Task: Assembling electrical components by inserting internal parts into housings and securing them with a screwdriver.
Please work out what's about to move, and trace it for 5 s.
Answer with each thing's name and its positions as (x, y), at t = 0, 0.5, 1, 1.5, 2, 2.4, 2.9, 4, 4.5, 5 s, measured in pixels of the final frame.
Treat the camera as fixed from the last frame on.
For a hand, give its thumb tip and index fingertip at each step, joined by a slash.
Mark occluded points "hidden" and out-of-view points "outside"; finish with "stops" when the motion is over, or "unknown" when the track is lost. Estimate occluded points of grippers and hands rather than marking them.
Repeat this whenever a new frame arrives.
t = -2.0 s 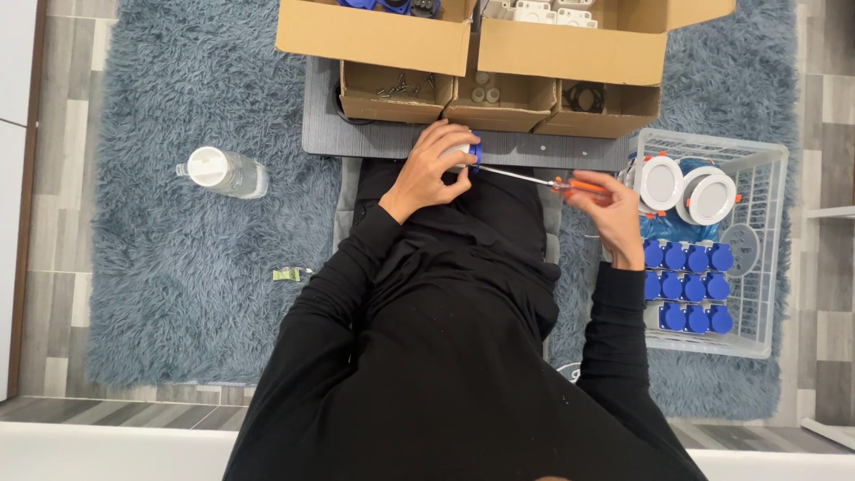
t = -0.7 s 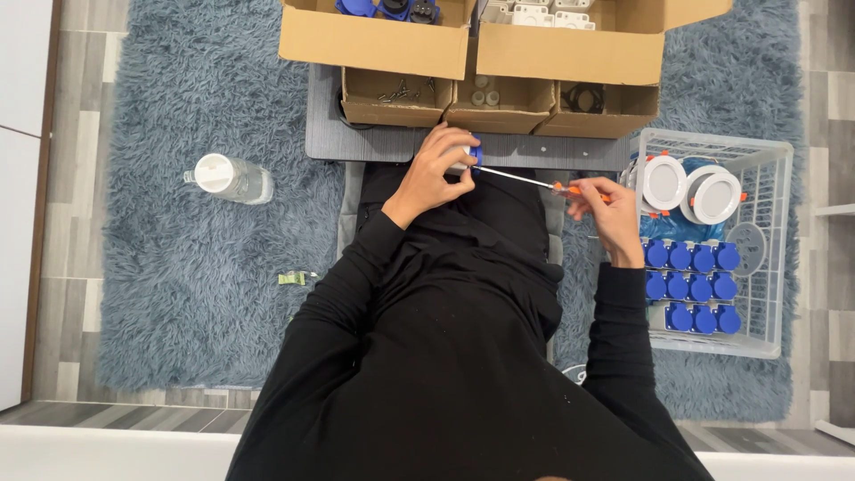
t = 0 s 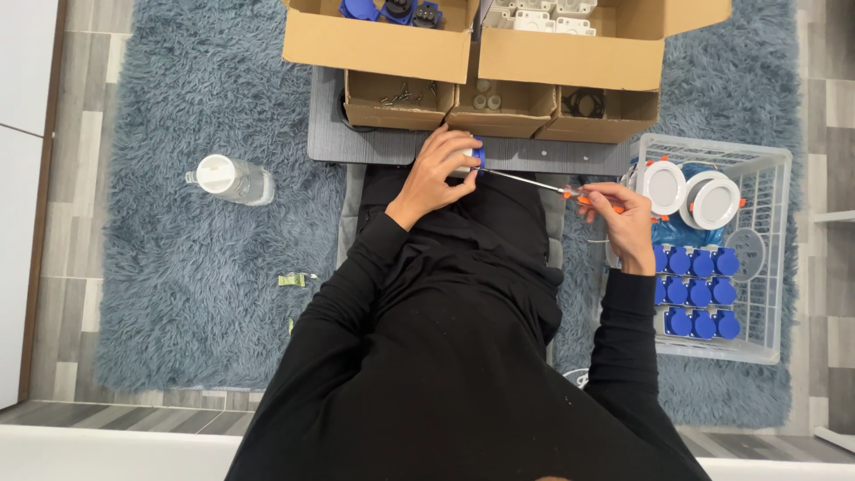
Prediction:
orange-handled screwdriver: (558, 190) (565, 190) (547, 208) (495, 232) (480, 253) (477, 267) (471, 254) (482, 243) stops
white socket housing: (461, 160) (458, 156) (456, 157) (456, 157) (456, 157) (456, 157) (469, 147) (453, 143) stops
blue and black socket insert: (478, 159) (479, 148) (480, 158) (480, 158) (480, 158) (480, 158) (483, 153) (463, 146) (473, 154) (482, 190)
left hand: (477, 168)/(480, 162) (484, 162)/(489, 155) (445, 131)/(449, 128) (399, 105)/(392, 109) (425, 146)/(423, 149) (441, 162)/(440, 160) (466, 179)/(495, 145) (455, 166)/(470, 143) (465, 174)/(485, 156) (480, 211)/(490, 192)
right hand: (593, 192)/(587, 186) (604, 193)/(597, 187) (584, 205)/(575, 199) (523, 233)/(517, 224) (503, 254)/(500, 240) (495, 253)/(493, 241) (474, 236)/(473, 227) (454, 240)/(453, 235) (457, 242)/(454, 235) (507, 188)/(505, 175)

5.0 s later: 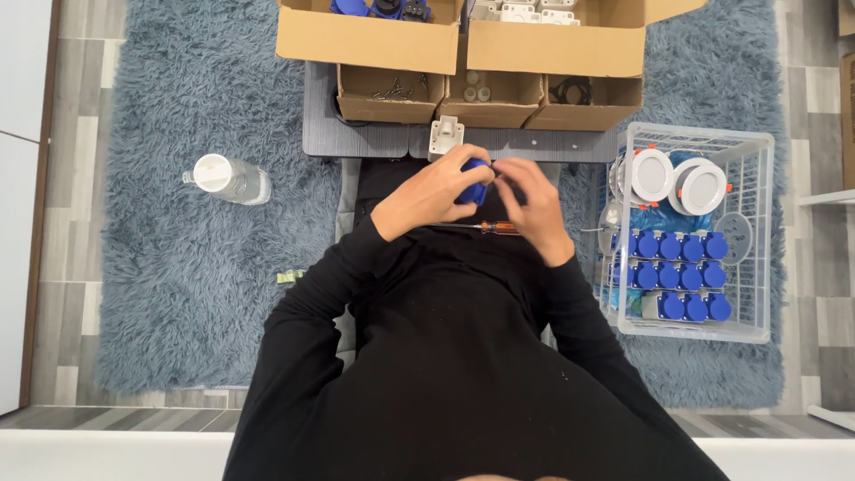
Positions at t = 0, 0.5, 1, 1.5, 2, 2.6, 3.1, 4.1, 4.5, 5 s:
orange-handled screwdriver: (476, 227) (476, 227) (476, 227) (476, 227) (476, 228) (495, 221) (494, 217) (489, 219) (485, 218) (481, 221)
blue and black socket insert: (473, 182) (473, 195) (445, 174) (431, 171) (424, 173) (401, 180) (414, 186) (412, 177) (410, 175) (402, 180)
left hand: (472, 203)/(481, 182) (477, 212)/(480, 192) (460, 194)/(449, 167) (416, 160)/(429, 151) (395, 151)/(431, 153) (403, 166)/(403, 155) (421, 167)/(428, 169) (436, 171)/(431, 177) (432, 165)/(429, 176) (427, 167)/(422, 179)
right hand: (498, 179)/(495, 166) (499, 180)/(496, 176) (591, 117)/(585, 115) (613, 101)/(616, 88) (489, 241)/(493, 225) (513, 239)/(510, 224) (509, 236)/(510, 220) (507, 237)/(500, 223) (502, 239)/(498, 222) (491, 245)/(491, 228)

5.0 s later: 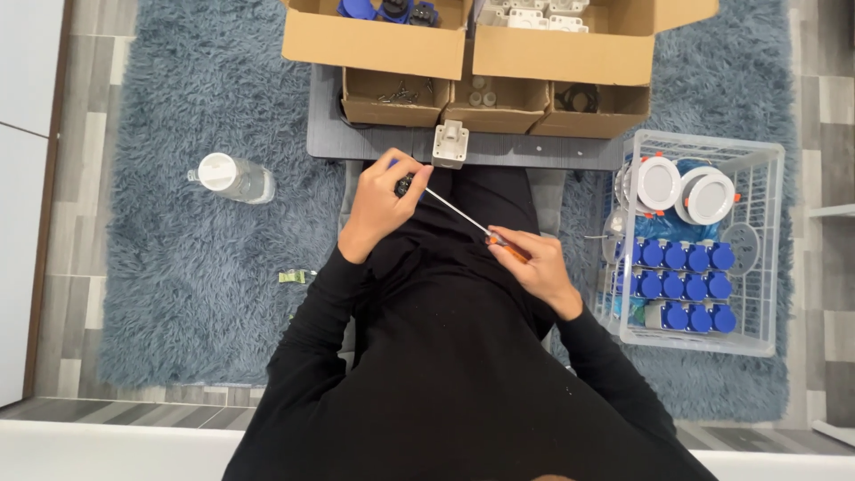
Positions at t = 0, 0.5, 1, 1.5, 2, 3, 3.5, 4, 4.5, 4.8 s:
orange-handled screwdriver: (481, 228) (478, 237) (476, 243) (477, 246) (476, 247) (481, 241) (481, 244) (474, 241) (479, 240) (487, 240)
left hand: (428, 171)/(423, 182) (425, 170)/(419, 184) (425, 182)/(420, 193) (428, 188)/(421, 199) (432, 186)/(425, 197) (433, 180)/(428, 193) (432, 184)/(428, 197) (426, 173)/(421, 192) (432, 174)/(426, 187) (439, 173)/(433, 187)
right hand: (493, 249)/(493, 232) (488, 255)/(488, 238) (489, 260)/(487, 240) (494, 261)/(485, 248) (488, 267)/(485, 249) (488, 258)/(492, 239) (492, 262)/(494, 245) (487, 258)/(488, 242) (490, 260)/(490, 245) (500, 257)/(500, 241)

